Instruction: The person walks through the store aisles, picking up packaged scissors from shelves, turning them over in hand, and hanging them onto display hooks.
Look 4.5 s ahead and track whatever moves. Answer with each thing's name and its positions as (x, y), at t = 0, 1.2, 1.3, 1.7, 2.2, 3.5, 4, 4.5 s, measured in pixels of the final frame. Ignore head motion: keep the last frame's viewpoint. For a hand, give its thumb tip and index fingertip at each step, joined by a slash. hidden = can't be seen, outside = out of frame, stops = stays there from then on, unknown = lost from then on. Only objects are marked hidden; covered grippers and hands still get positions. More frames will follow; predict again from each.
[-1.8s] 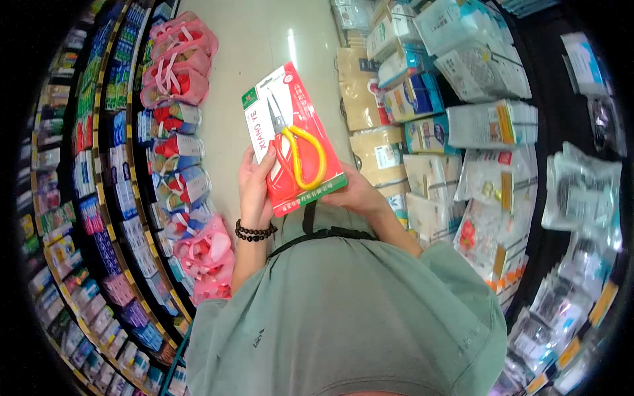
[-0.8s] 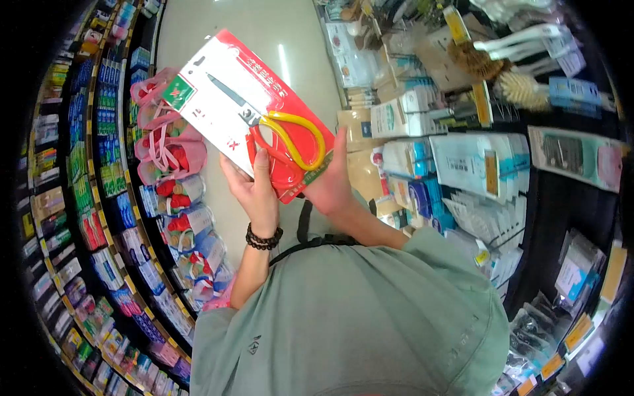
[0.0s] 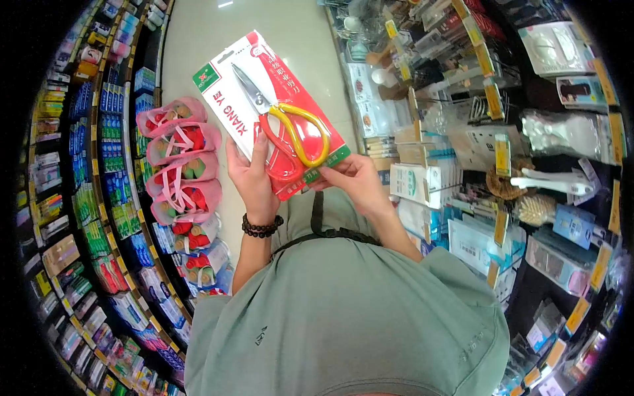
packaged scissors with red and yellow handles: (270, 113) outside outside outside outside outside outside outside
left hand: (261, 135)/(245, 119) outside outside outside outside outside outside outside
right hand: (323, 169)/(316, 165) outside outside outside outside outside outside outside

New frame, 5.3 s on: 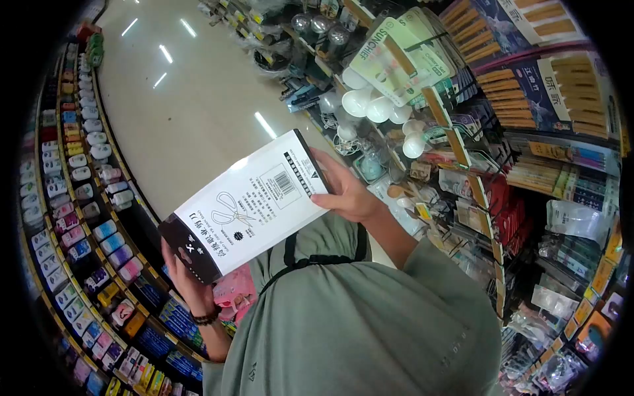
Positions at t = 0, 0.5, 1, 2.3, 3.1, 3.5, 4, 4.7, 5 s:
packaged scissors with red and yellow handles: (246, 205) (219, 224) (211, 224) (207, 207) (220, 118) (253, 107) (291, 199) (402, 242) (429, 227)
left hand: (171, 253)/(171, 234) (181, 244)/(173, 235) (178, 246)/(168, 236) (162, 234)/(159, 220) (158, 113)/(165, 100) (209, 77)/(220, 55) (287, 183)/(301, 162) (398, 227)/(405, 205) (432, 208)/(431, 203)
right hand: (314, 200)/(302, 152) (259, 198)/(259, 187) (249, 196)/(244, 179) (272, 170)/(267, 167) (277, 106)/(269, 106) (300, 114)/(296, 111) (289, 231)/(303, 212) (419, 247)/(419, 239) (455, 221)/(454, 214)

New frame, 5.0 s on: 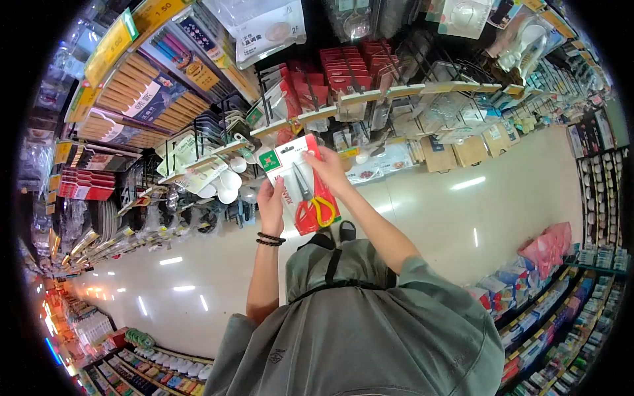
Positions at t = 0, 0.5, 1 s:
packaged scissors with red and yellow handles: (303, 184) (291, 154) (282, 142)
left hand: (280, 180)/(282, 176) (271, 157)/(271, 149) (263, 144)/(265, 142)
right hand: (303, 155)/(302, 152) (295, 134)/(296, 132) (291, 127)/(290, 119)

